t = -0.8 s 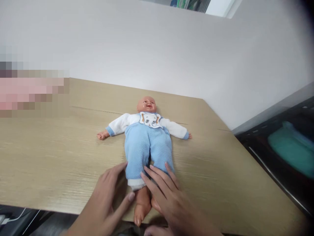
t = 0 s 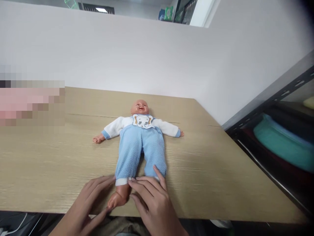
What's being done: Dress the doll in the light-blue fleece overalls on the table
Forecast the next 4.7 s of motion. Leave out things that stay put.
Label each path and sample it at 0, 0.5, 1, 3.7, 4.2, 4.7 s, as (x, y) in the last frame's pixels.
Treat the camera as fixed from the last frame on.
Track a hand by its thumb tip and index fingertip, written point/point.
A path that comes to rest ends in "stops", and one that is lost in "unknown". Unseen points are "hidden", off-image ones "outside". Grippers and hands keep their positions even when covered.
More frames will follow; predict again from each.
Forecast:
baby doll in white clothes: (141, 136) (141, 136) (141, 136) (125, 125) hidden hidden
light-blue fleece overalls: (142, 144) (142, 144) (142, 145) (122, 143) (120, 145) (112, 144)
left hand: (109, 203)/(116, 181) (132, 222)/(135, 187) (144, 195)/(147, 180) (108, 91)/(113, 95) unknown
right hand: (134, 193)/(127, 184) (155, 210)/(167, 173) (156, 201)/(158, 183) (135, 126)/(133, 124) (131, 125)/(130, 127) (128, 133)/(126, 133)

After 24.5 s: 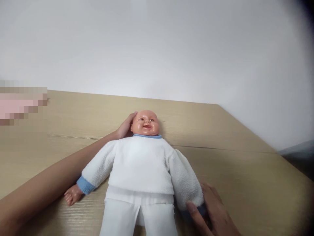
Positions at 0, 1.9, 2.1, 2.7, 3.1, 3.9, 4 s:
baby doll in white clothes: (141, 182) outside stops
left hand: (139, 110)/(149, 120) outside outside unknown
right hand: (189, 202)/(184, 181) outside outside unknown

